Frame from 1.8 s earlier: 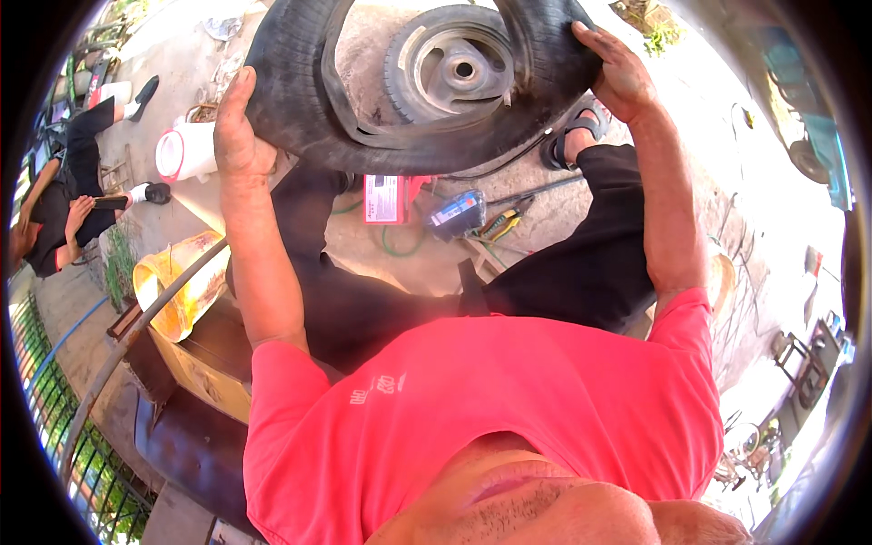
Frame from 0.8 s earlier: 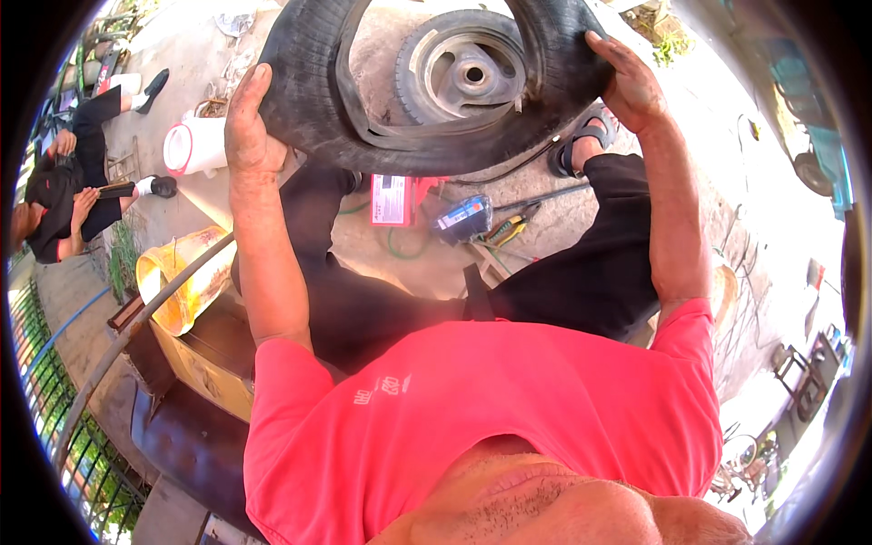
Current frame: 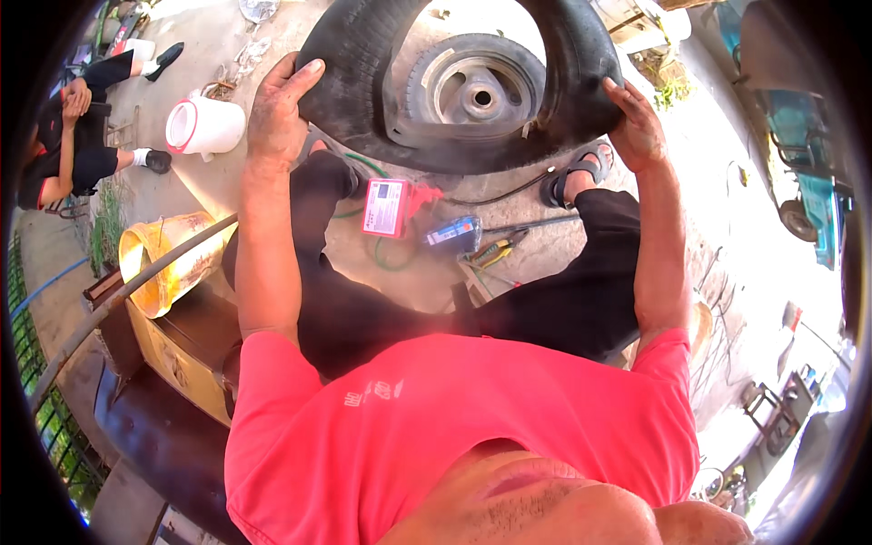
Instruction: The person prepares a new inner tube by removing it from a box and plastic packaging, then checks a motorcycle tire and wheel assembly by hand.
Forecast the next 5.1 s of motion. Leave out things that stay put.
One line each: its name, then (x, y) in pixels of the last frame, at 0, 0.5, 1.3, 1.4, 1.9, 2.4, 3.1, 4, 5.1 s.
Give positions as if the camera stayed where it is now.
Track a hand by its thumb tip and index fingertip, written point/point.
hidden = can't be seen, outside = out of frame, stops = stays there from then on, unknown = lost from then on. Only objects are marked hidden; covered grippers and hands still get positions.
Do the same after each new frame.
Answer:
black rubber inner tube: (456, 153) (461, 160) (455, 54) (452, 52) (443, 49) (469, 58) (442, 103) (395, 34) (382, 31)
left hand: (308, 58)/(322, 48) (343, 75)/(346, 62) (356, 78)/(351, 65) (352, 79)/(346, 66) (344, 75)/(333, 59) (357, 83)/(353, 78) (489, 178)/(493, 167) (431, 63)/(449, 66) (441, 57)/(442, 55)
right hand: (611, 82)/(594, 70) (592, 87)/(579, 76) (563, 97)/(558, 95) (561, 98)/(557, 98) (550, 105)/(545, 101) (525, 98)/(522, 94) (474, 118)/(476, 120) (504, 108)/(510, 65) (498, 104)/(506, 62)

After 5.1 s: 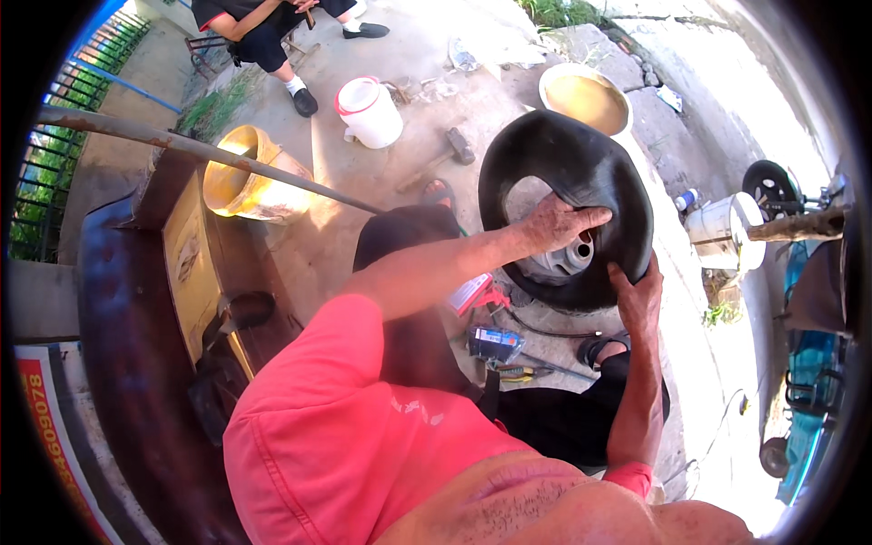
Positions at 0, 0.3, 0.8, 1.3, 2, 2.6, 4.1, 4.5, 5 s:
black rubber inner tube: (579, 170) (587, 184) (607, 203) (601, 201) (582, 190) (585, 189) (595, 174) (588, 169) (607, 199)
left hand: (607, 216)/(605, 213) (580, 176)/(588, 169) (578, 170)/(598, 182) (594, 219)/(599, 215) (603, 227)/(602, 221) (601, 227)/(601, 221) (592, 226)/(592, 222) (591, 228)/(594, 221) (584, 223)/(589, 220)
right hand: (613, 264)/(632, 238) (618, 255)/(622, 244) (651, 239)/(635, 236) (653, 243)/(636, 243) (651, 242)/(635, 237) (649, 242)/(634, 240) (645, 244)/(634, 245) (645, 244)/(633, 243) (639, 241)/(627, 239)

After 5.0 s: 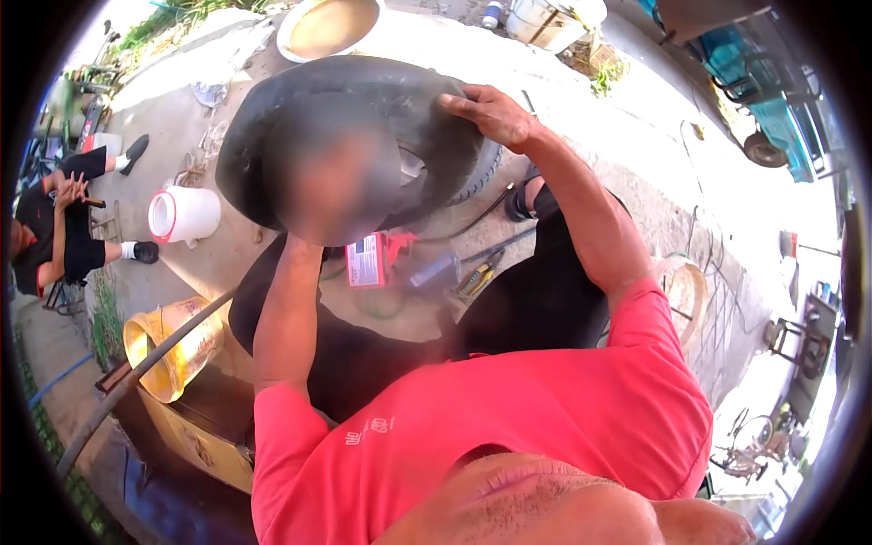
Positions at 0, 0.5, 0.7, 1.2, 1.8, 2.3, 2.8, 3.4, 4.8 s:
black rubber inner tube: (371, 95) (380, 105) (369, 106) (356, 97) (353, 100) (347, 98) (338, 114) (325, 93) (314, 120)
left hand: (359, 142)/(365, 133) (360, 141)/(365, 127) (353, 145)/(356, 131) (366, 146)/(365, 137) (373, 145)/(368, 148) (375, 148)/(371, 150) (370, 141)/(374, 130) (379, 136)/(380, 126) (377, 137)/(375, 122)
right hand: (441, 98)/(435, 104) (446, 98)/(441, 103) (441, 101)/(433, 101) (447, 98)/(449, 111) (451, 100)/(452, 113) (451, 99)/(450, 111) (451, 100)/(448, 109) (457, 98)/(452, 110) (458, 95)/(452, 102)

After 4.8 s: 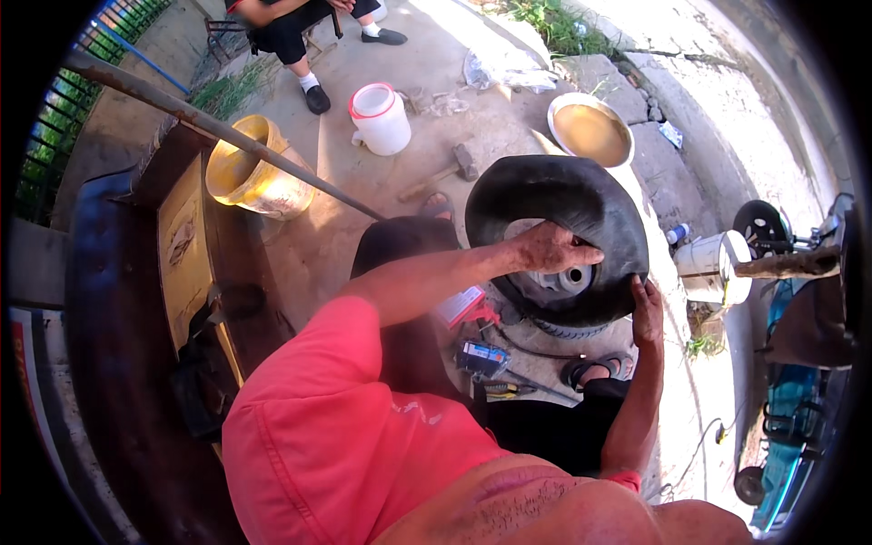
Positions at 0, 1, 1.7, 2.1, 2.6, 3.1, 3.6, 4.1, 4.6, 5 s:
black rubber inner tube: (561, 199) (576, 209) (579, 221) (600, 234) (584, 197) (574, 189) (569, 188) (568, 188) stops
left hand: (595, 257)/(600, 248) (595, 262)/(600, 256) (587, 262)/(592, 257) (581, 239)/(585, 242) (582, 222)/(588, 223) (584, 227)/(587, 229) (589, 231)/(585, 232) (588, 231)/(585, 233) (588, 229)/(588, 229) (591, 222)/(593, 217)
right hand: (637, 276)/(626, 275) (636, 278)/(624, 280) (631, 276)/(620, 278) (626, 276)/(624, 267) (611, 280)/(620, 267) (615, 285)/(612, 280) (616, 285)/(614, 278) (617, 283)/(613, 282) (616, 286)/(615, 282) (610, 290)/(607, 287)

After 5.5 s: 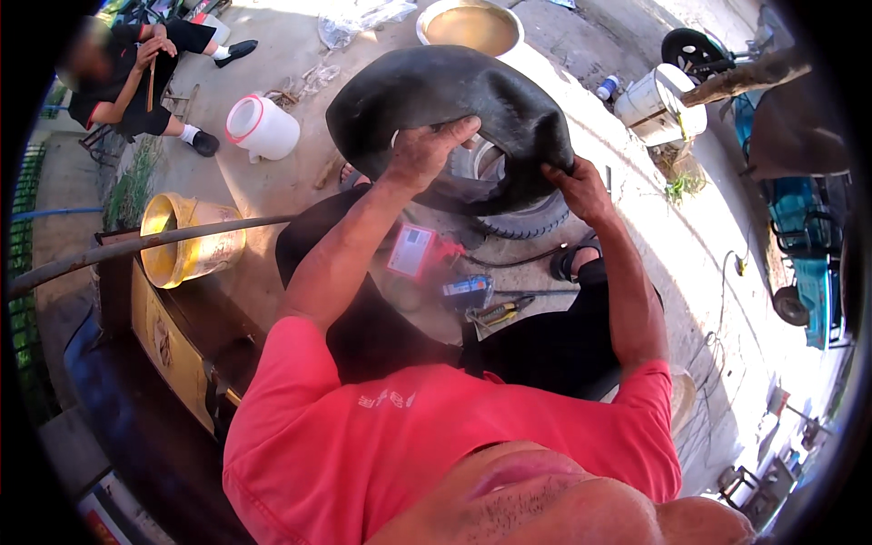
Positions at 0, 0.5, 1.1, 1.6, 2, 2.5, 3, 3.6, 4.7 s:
black rubber inner tube: (450, 95) (448, 96) (455, 99) (467, 103) (461, 84) (457, 78) (449, 73) (468, 79) (484, 72)
left hand: (471, 120)/(474, 119) (469, 121)/(473, 116) (469, 126)/(473, 116) (433, 115)/(438, 89) (438, 106)/(449, 96) (450, 106)/(466, 106) (449, 105)/(467, 101) (408, 74)/(454, 55) (356, 39)/(384, 32)
right hand: (543, 165)/(540, 165) (544, 168)/(543, 167) (542, 170)/(540, 169) (539, 158)/(528, 153) (543, 151)/(537, 146) (551, 152)/(551, 161) (552, 148)/(555, 159) (552, 135)/(548, 124) (571, 124)/(550, 125)

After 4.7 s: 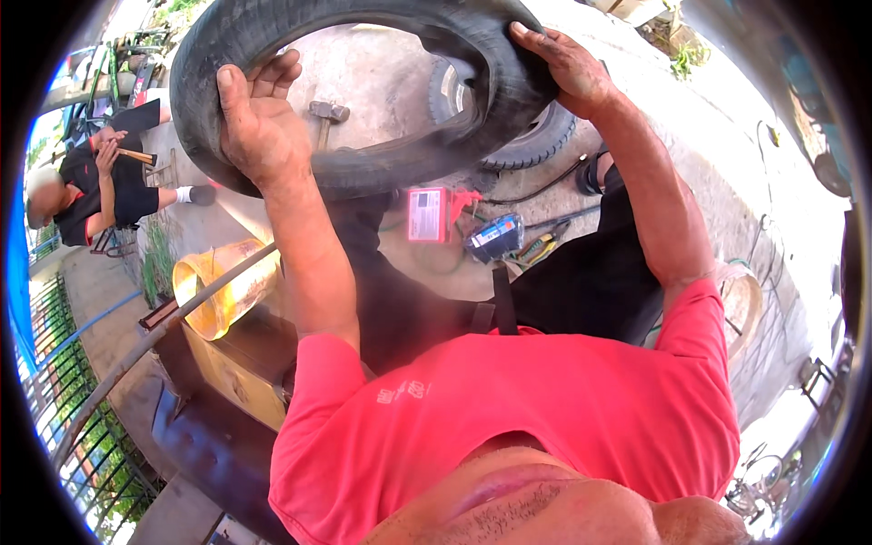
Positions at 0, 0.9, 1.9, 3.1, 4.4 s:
black rubber inner tube: (375, 20) (373, 181) (378, 190) (332, 36) (339, 50)
left hand: (219, 76)/(251, 46) (249, 64)/(276, 31) (262, 66)/(295, 31) (336, 46)/(368, 39) (361, 70)/(380, 60)
right hand: (515, 28)/(495, 38) (532, 18)/(512, 32) (525, 21)/(506, 34) (530, 57)/(514, 56) (527, 69)/(520, 59)

